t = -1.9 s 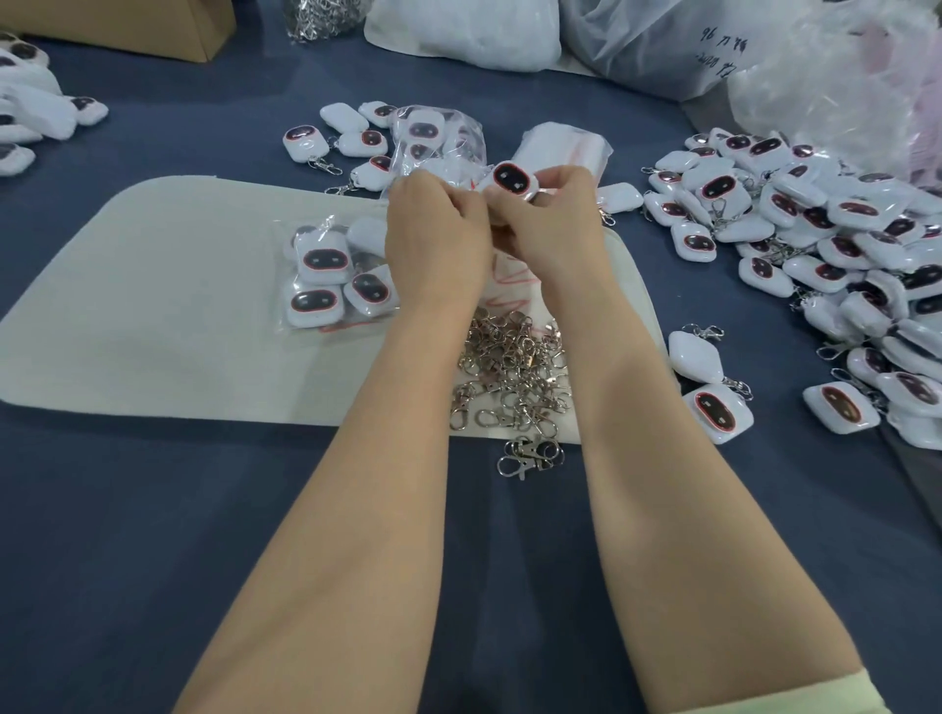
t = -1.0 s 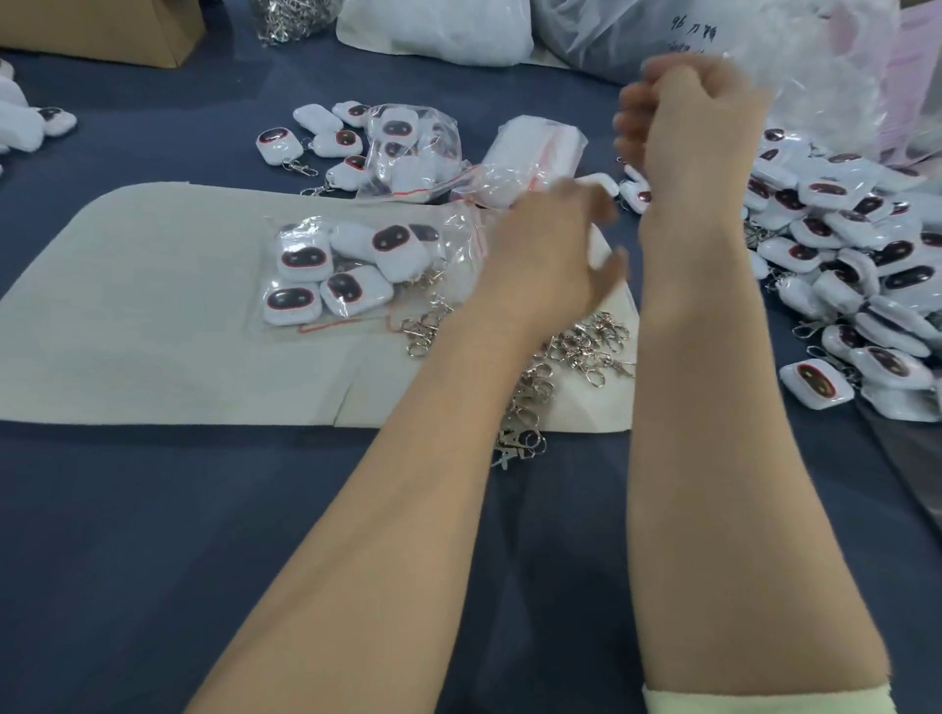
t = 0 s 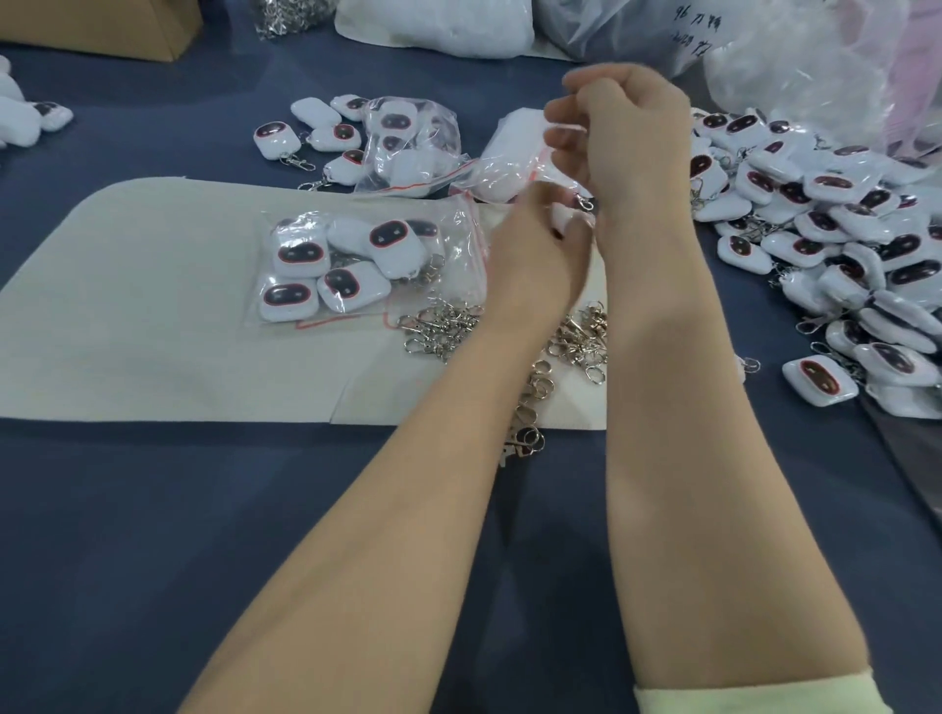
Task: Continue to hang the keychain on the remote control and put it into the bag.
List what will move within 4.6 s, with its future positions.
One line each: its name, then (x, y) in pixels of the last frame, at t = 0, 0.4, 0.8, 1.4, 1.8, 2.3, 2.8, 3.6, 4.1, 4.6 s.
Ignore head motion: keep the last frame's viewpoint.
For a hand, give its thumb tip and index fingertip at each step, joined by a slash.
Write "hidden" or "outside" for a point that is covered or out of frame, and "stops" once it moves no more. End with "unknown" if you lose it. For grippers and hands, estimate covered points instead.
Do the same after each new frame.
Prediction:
clear zip bag of remotes: (368, 262) (368, 262) (368, 262) (368, 262) (368, 262) (368, 262) (368, 262) (368, 262) (350, 264) (329, 263)
white remote with dark oval: (565, 221) (480, 187) (506, 171) (514, 176) (505, 180) (499, 177) (537, 173) (530, 179) (525, 172) (445, 175)
left hand: (565, 222)/(580, 212) (477, 199)/(466, 156) (485, 184)/(460, 154) (509, 206)/(512, 234) (491, 206)/(500, 231) (486, 209)/(498, 238) (493, 189)/(472, 179) (487, 220)/(460, 196) (416, 225)/(414, 206) (398, 165)/(409, 171)
right hand: (588, 110)/(564, 91) (477, 200)/(477, 210) (499, 202)/(495, 158) (502, 165)/(497, 171) (497, 176)/(483, 173) (495, 186)/(478, 175) (515, 199)/(515, 174) (514, 205)/(518, 181) (511, 188)/(512, 175) (440, 192)/(478, 173)

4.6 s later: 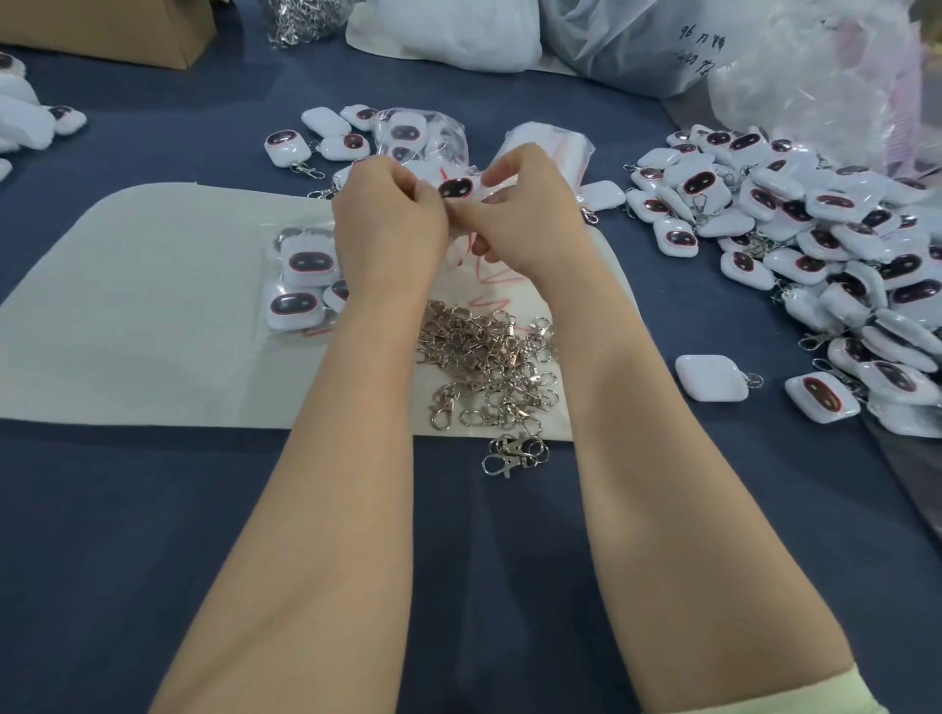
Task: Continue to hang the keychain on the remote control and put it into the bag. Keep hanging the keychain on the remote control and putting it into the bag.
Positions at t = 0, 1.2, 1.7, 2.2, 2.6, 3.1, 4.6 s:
clear zip bag of remotes: (341, 274) (382, 269) (382, 269) (382, 269) (382, 269) (382, 269) (364, 269)
white remote with dark oval: (455, 188) (389, 274) stops
white remote with dark oval: (711, 378) hidden hidden (558, 220) (507, 206) (520, 205) (522, 163)
right hand: (449, 204)/(487, 187) (569, 103)/(551, 104) (547, 94)/(530, 97) (551, 92)/(529, 113) (494, 228)/(501, 212) (498, 209)/(490, 204) (507, 173)/(519, 160)

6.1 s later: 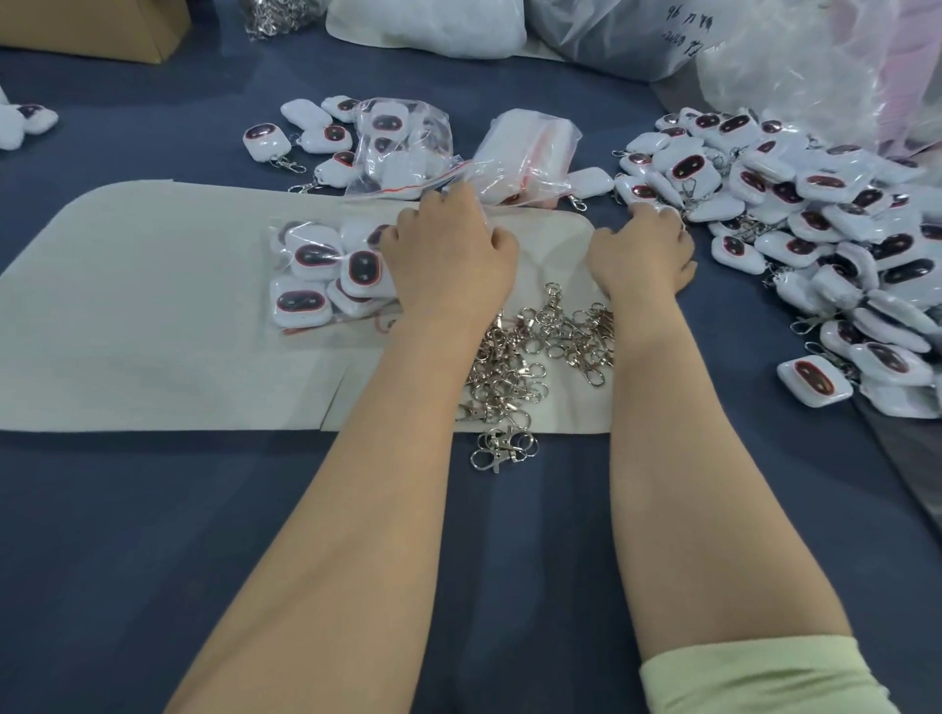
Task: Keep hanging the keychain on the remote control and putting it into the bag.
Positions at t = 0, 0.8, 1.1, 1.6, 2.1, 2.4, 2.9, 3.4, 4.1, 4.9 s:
white remote with dark oval: (662, 215) (661, 220) (635, 177) (587, 154) (485, 174) (483, 184) (482, 182) (474, 182) (522, 127) hidden
left hand: (492, 220)/(467, 208) (491, 220)/(469, 208) (499, 180)/(494, 175) (497, 157)/(504, 180) (435, 166)/(462, 159) (441, 154)/(453, 155) (448, 171)/(458, 155) (439, 175)/(451, 151) (471, 213)/(449, 226) (445, 160)/(451, 195)
right hand: (614, 231)/(634, 210) (608, 226)/(627, 212) (626, 185)/(635, 150) (545, 118)/(566, 130) (477, 154)/(488, 176) (459, 180)/(459, 178) (481, 176)/(457, 166) (467, 216)/(458, 176) (505, 135)/(529, 127) (474, 190)/(477, 233)

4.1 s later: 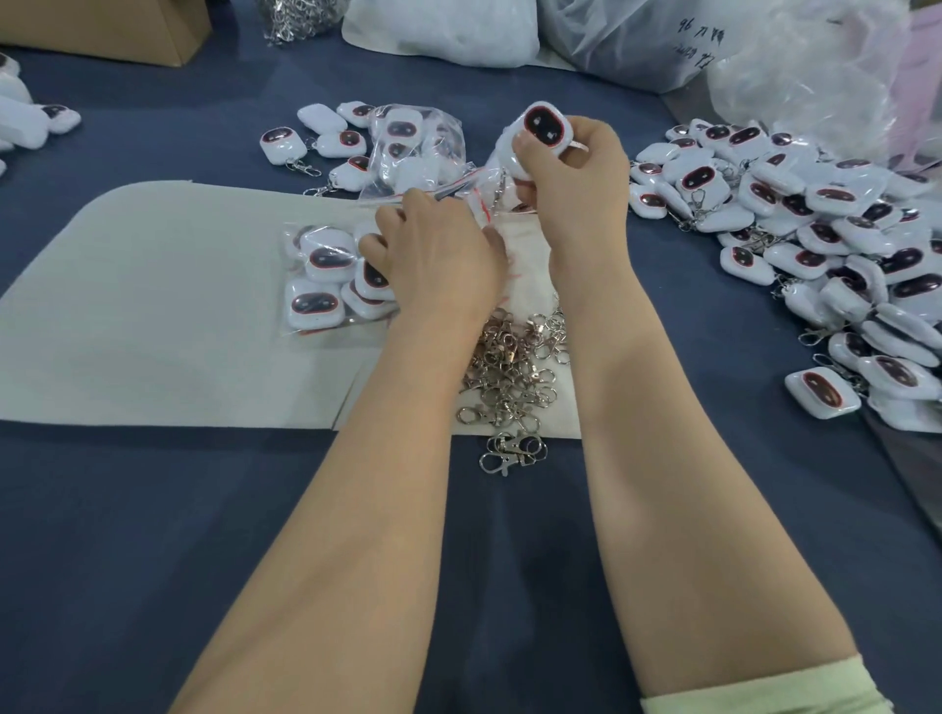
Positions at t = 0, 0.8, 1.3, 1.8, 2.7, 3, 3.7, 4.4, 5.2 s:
clear zip bag of remotes: (371, 268) (366, 268) (369, 236) (450, 229) (491, 193) (488, 202) (484, 223) stops
left hand: (482, 219)/(460, 232) (458, 167)/(463, 201) (453, 117)/(472, 153) (355, 160)/(379, 149) (453, 58)/(459, 66) (440, 80)/(433, 71) (448, 126)/(453, 125) (458, 128)/(466, 129) (420, 123)/(418, 154)
right hand: (518, 144)/(541, 136) (485, 197)/(487, 239) (481, 171)/(457, 196) (493, 207)/(500, 223) (542, 100)/(518, 43) (479, 76)/(483, 80) (471, 112)/(473, 118) (480, 114)/(480, 119) (562, 146)/(561, 168)

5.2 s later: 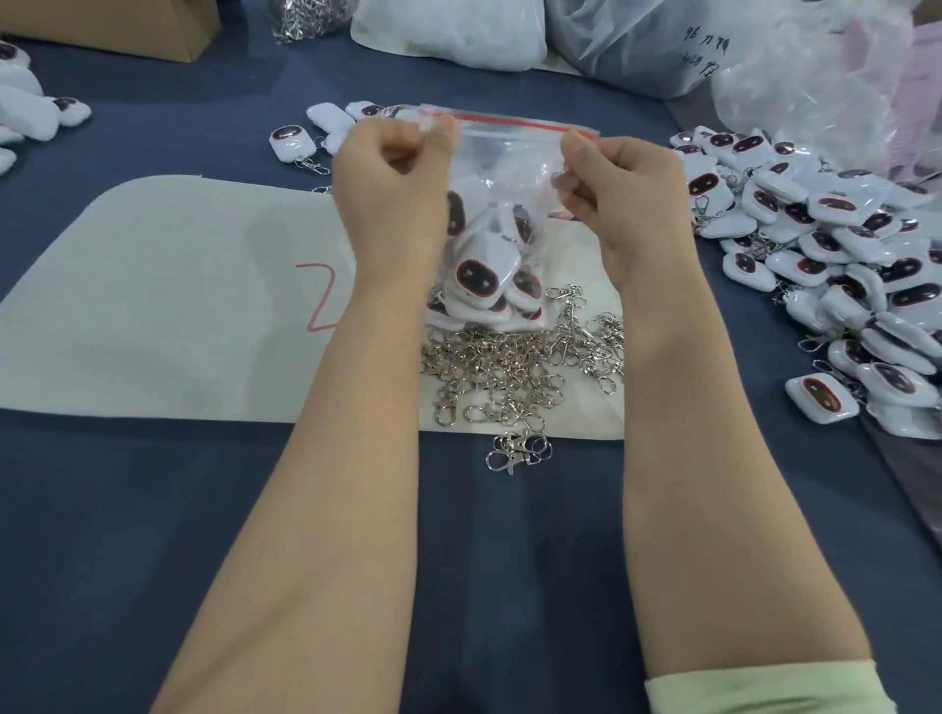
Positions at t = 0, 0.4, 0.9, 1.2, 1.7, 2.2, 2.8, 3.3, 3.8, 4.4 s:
clear zip bag of remotes: (497, 224) (506, 204) (502, 216) (490, 222) (484, 215) (492, 229) (496, 228) (516, 222) (510, 218) (513, 207)
left hand: (430, 122)/(428, 153) (481, 153)/(439, 155) (491, 187)/(475, 204) (475, 232)/(476, 217) (434, 178)/(462, 192) (490, 218)/(473, 202) (478, 217)/(482, 212) (493, 230)/(497, 230) (510, 211)/(515, 206) (491, 214)/(493, 188)
right hand: (569, 148)/(568, 170) (606, 110)/(579, 125) (507, 178)/(498, 208) (492, 202)/(513, 192) (507, 245)/(491, 216) (500, 212)/(497, 219) (515, 205)/(509, 210) (541, 194)/(533, 200) (538, 185)/(515, 188) (537, 189)/(528, 173)

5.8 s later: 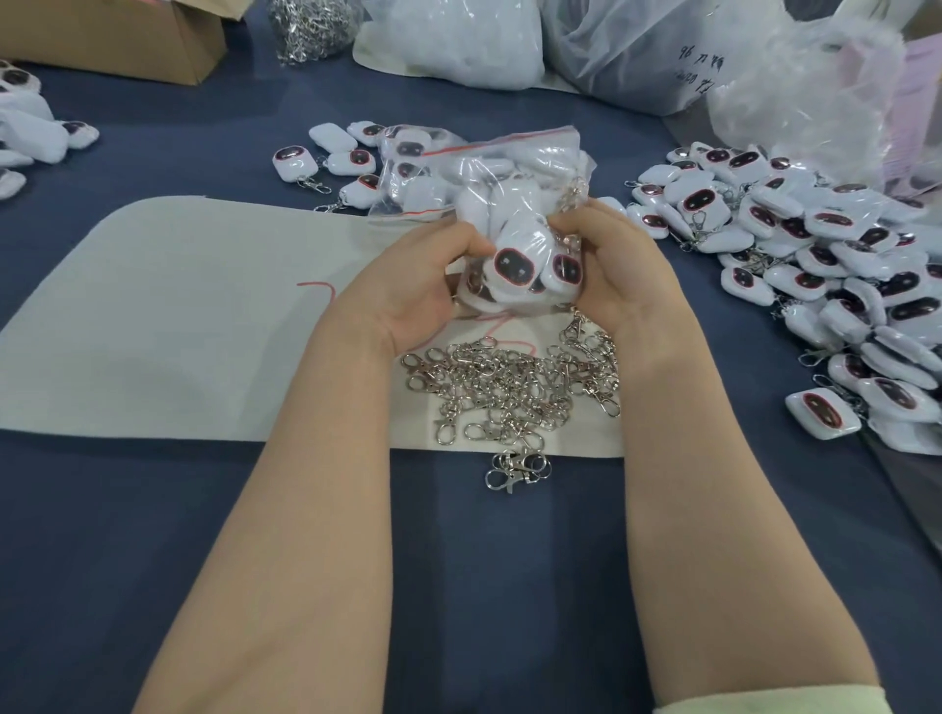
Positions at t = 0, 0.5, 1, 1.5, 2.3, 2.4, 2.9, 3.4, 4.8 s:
clear zip bag of remotes: (515, 224) (504, 229) (506, 222) (510, 244) (502, 231) (498, 226) (497, 225) (507, 224) (475, 178)
left hand: (491, 254)/(503, 246) (483, 239)/(494, 230) (469, 201)/(471, 226) (504, 237)/(522, 238) (514, 266)/(511, 230) (515, 240)/(503, 221) (495, 257)/(513, 234) (490, 268)/(506, 234) (456, 195)/(456, 197)
right hand: (540, 230)/(542, 217) (540, 239)/(533, 227) (536, 204)/(516, 202) (530, 219)/(521, 219) (513, 198)/(504, 223) (517, 192)/(500, 220) (528, 201)/(510, 213) (566, 169)/(519, 202) (597, 110)/(504, 143)

